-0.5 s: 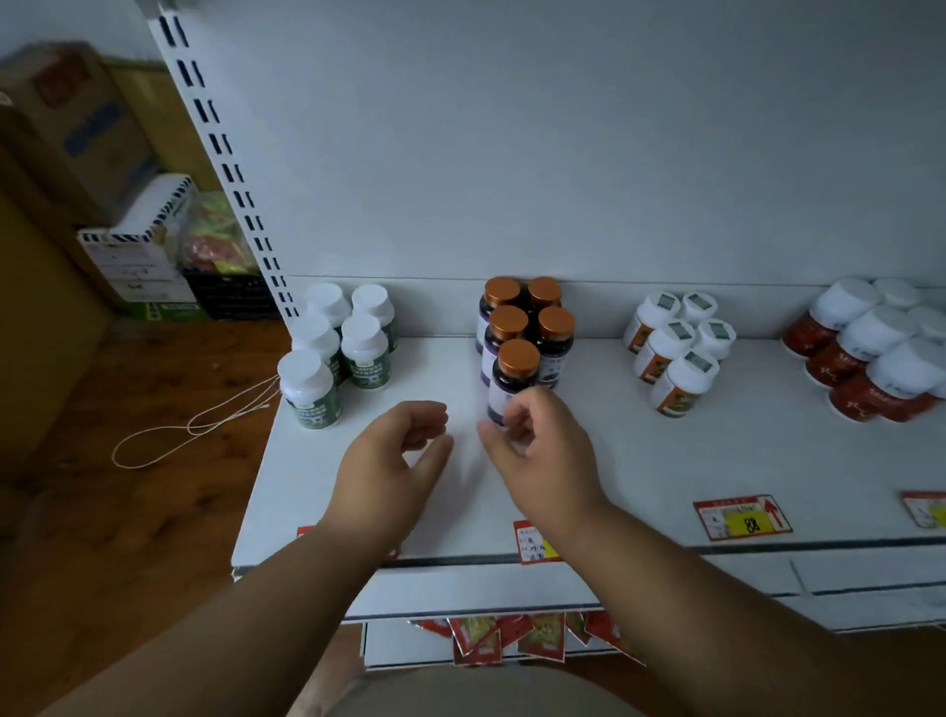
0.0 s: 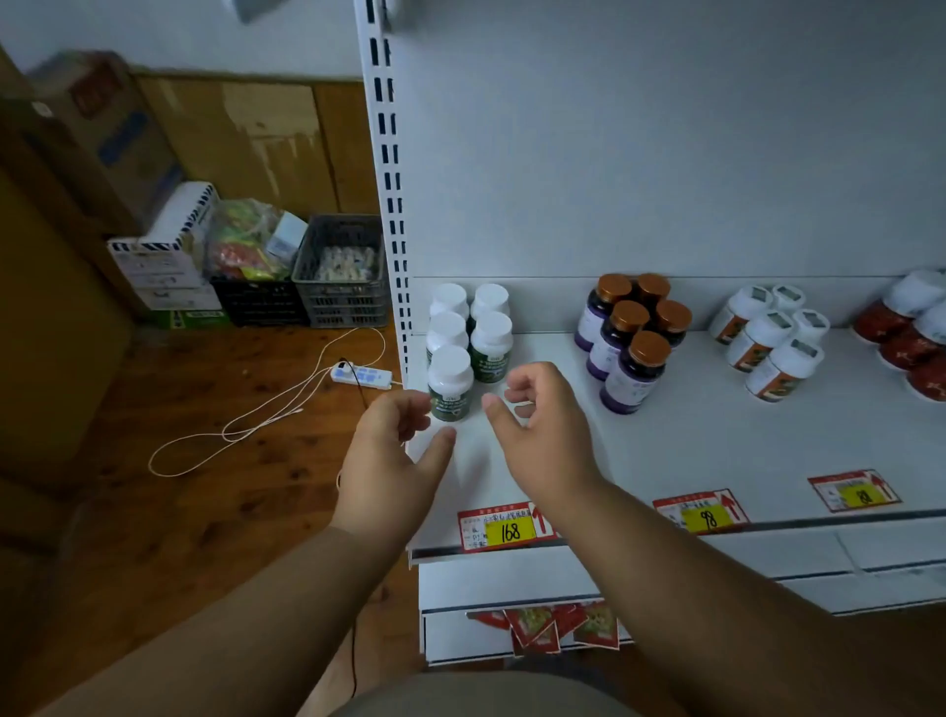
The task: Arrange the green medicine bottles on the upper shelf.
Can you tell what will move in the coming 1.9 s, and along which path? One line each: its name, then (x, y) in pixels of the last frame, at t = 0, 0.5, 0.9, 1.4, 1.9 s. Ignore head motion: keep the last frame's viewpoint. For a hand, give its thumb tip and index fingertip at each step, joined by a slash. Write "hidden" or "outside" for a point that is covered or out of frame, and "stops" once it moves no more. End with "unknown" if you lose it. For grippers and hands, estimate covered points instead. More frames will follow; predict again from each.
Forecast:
left hand: (451, 430)/(430, 396) (499, 390)/(446, 310) (498, 383)/(464, 309) (460, 422)/(420, 374) (448, 404)/(433, 383)
right hand: (486, 394)/(507, 383) (470, 369)/(481, 313) (479, 365)/(479, 304) (486, 397)/(501, 371) (463, 403)/(475, 385)

